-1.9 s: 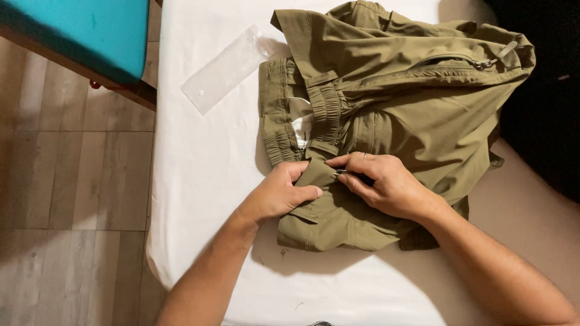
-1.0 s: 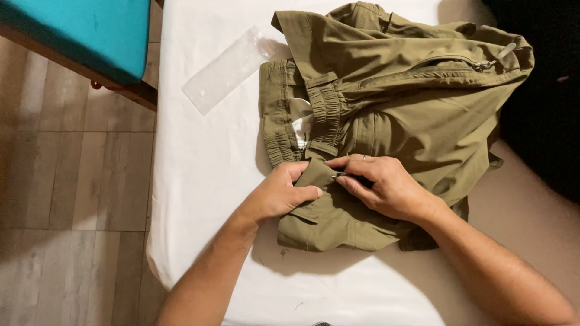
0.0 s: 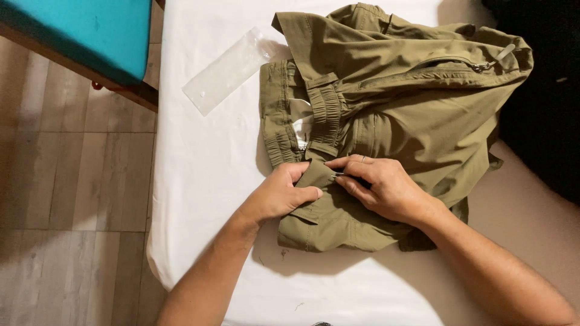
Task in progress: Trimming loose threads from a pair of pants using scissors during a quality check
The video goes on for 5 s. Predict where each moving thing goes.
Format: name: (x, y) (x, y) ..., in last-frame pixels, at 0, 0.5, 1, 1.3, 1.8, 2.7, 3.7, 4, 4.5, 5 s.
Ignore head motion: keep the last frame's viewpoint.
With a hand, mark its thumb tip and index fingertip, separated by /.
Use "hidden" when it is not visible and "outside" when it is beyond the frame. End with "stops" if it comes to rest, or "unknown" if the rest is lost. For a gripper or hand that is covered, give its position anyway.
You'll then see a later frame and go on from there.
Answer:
small black thread snips: (350, 177) (350, 177) (349, 177) (349, 177) (352, 170) (369, 170) (350, 174) stops
left hand: (321, 194)/(330, 185) (320, 194)/(329, 185) (320, 194)/(329, 185) (319, 195)/(329, 186) (321, 195)/(331, 185) (326, 180)/(326, 173) stops
right hand: (339, 178)/(348, 185) (339, 178)/(348, 185) (339, 178)/(346, 185) (340, 178)/(347, 186) (341, 171)/(351, 184) (359, 170)/(355, 177) (339, 174)/(348, 178) stops

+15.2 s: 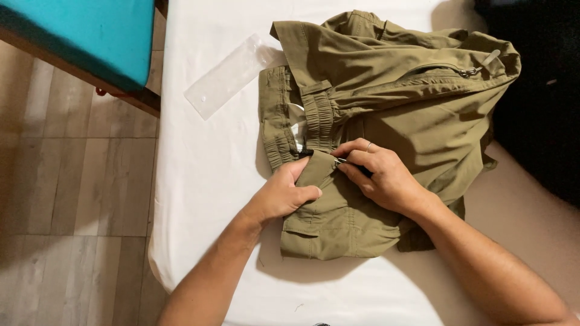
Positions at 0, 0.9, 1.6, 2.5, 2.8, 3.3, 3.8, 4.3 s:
small black thread snips: (353, 165) (358, 160) (373, 158) (355, 148) stops
left hand: (319, 190)/(333, 167) (325, 189)/(334, 166) (333, 158)/(333, 156) (326, 158)/(329, 155) stops
right hand: (340, 165)/(348, 171) (346, 157)/(352, 167) (362, 157)/(360, 168) (341, 150)/(353, 158) stops

